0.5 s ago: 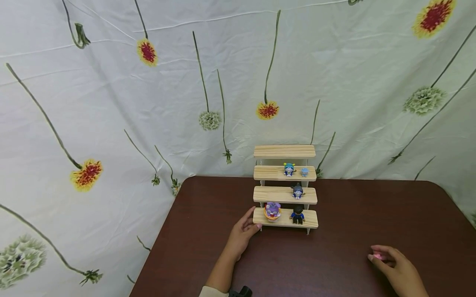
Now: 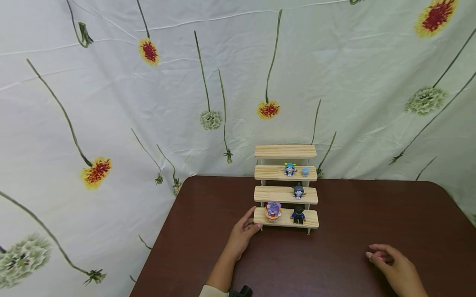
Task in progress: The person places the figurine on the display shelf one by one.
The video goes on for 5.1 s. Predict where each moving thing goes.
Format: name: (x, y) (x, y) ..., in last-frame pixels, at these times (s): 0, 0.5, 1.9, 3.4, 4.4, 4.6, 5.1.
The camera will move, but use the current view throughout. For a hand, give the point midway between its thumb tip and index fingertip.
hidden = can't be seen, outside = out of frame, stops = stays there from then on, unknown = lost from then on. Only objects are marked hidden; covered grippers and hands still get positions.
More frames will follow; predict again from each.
small pink figurine: (380, 257) (374, 251) (355, 221) (336, 188) (327, 168) (326, 165) (322, 159)
right hand: (358, 248) (354, 245) (339, 217) (322, 186) (315, 167) (314, 163) (310, 158)

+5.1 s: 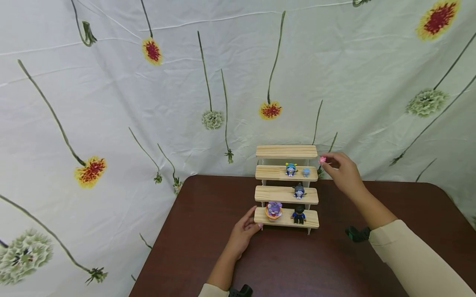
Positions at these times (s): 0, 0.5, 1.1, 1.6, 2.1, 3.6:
small pink figurine: (323, 159) (316, 154) (308, 151) stops
left hand: (250, 214) (250, 213) (250, 213) (250, 213) (250, 213) (241, 207)
right hand: (311, 159) (304, 153) (296, 151) (295, 149) (295, 150) (319, 151)

